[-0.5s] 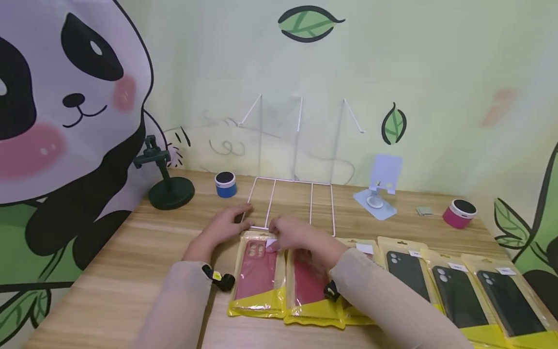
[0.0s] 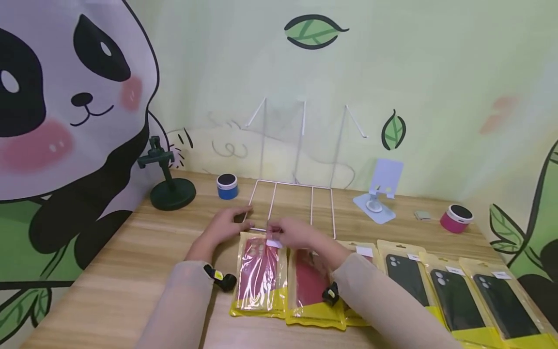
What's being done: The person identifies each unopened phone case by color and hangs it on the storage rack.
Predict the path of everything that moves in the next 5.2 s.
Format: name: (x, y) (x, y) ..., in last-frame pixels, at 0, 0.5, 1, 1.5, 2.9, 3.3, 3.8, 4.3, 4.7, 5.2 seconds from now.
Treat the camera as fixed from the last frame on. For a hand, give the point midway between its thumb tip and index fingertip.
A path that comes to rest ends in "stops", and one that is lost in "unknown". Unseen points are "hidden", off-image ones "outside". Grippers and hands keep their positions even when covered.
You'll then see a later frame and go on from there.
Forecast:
red phone case in yellow packet: (260, 274) (274, 225) (306, 175) (302, 156) (304, 149) stops
red phone case in yellow packet: (312, 283) (312, 283) (312, 283) (312, 283) (312, 283) (312, 288) (313, 288) (313, 281) (312, 272) (314, 255)
right hand: (268, 231) (281, 189) (310, 140) (308, 130) (313, 238) (312, 243) (313, 247) (314, 238) (316, 230) (324, 213)

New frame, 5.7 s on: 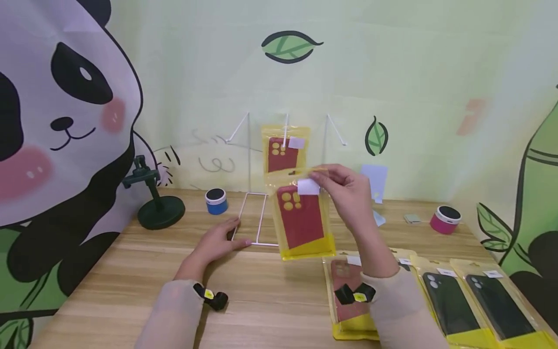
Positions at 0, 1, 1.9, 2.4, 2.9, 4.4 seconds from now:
red phone case in yellow packet: (301, 214) (280, 177) (288, 165) (282, 163) stops
red phone case in yellow packet: (350, 295) (350, 295) (350, 295) (350, 295) (350, 295) (345, 274)
right hand: (306, 173) (286, 157) (294, 165) (317, 196) (347, 246) (347, 227)

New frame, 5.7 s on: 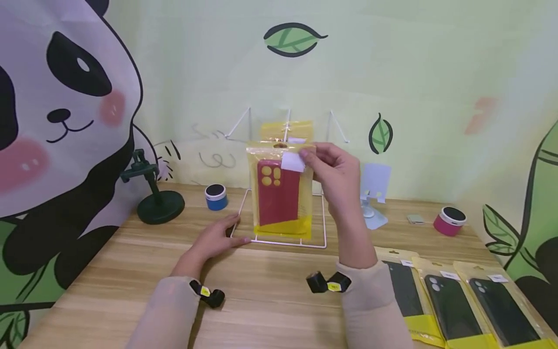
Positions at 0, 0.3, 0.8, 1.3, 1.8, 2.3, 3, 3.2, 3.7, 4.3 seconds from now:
red phone case in yellow packet: (280, 192) (281, 184) (282, 184) (281, 172) stops
black phone case in yellow packet: (405, 293) (405, 293) (405, 293) (405, 293) (405, 293) (405, 293) (402, 290) (395, 276) (388, 250) (352, 185)
right hand: (298, 153) (298, 147) (296, 150) (290, 162) (302, 167) (379, 239) (386, 245) (384, 232) (389, 212) (357, 148)

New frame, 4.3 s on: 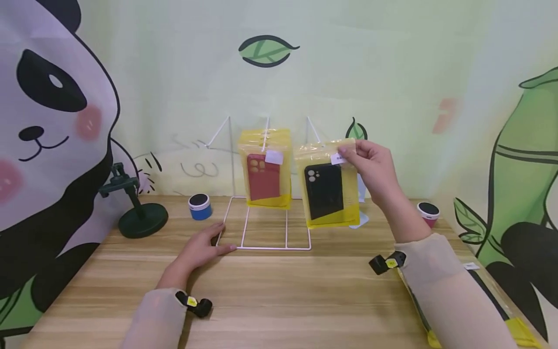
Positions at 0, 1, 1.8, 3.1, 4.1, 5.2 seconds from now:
black phone case in yellow packet: (327, 186) (315, 170) (313, 170) (313, 170) (313, 170) hidden
black phone case in yellow packet: (417, 302) (417, 302) (417, 302) (384, 286) (344, 191) (312, 177)
right hand: (332, 151) (327, 144) (380, 231) (356, 243) (348, 158) (316, 166)

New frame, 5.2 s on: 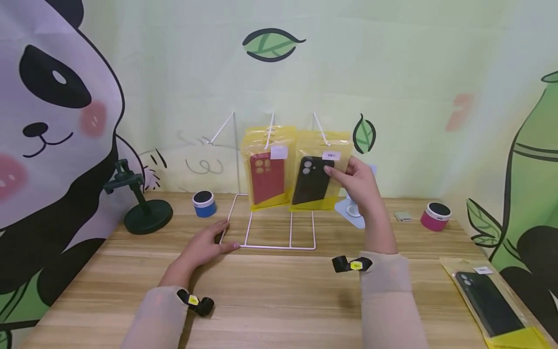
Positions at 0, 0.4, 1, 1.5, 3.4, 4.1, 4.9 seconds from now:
black phone case in yellow packet: (491, 305) (491, 305) (491, 305) (491, 305) (440, 284) (421, 275) (344, 170)
right hand: (321, 164) (327, 165) (326, 165) (327, 165) (417, 258) (397, 242) (345, 153)

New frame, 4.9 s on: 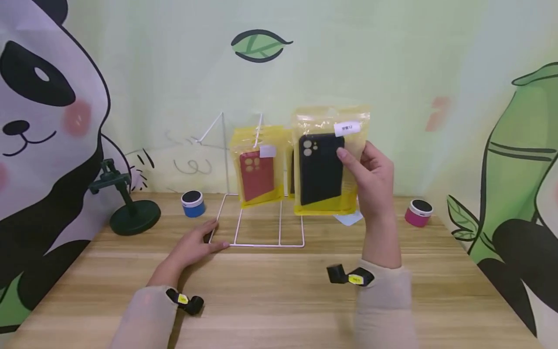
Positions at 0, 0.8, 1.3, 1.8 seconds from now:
black phone case in yellow packet: (326, 163) (327, 182) (326, 185) (313, 175)
right hand: (331, 151) (324, 163) (323, 167) (314, 165)

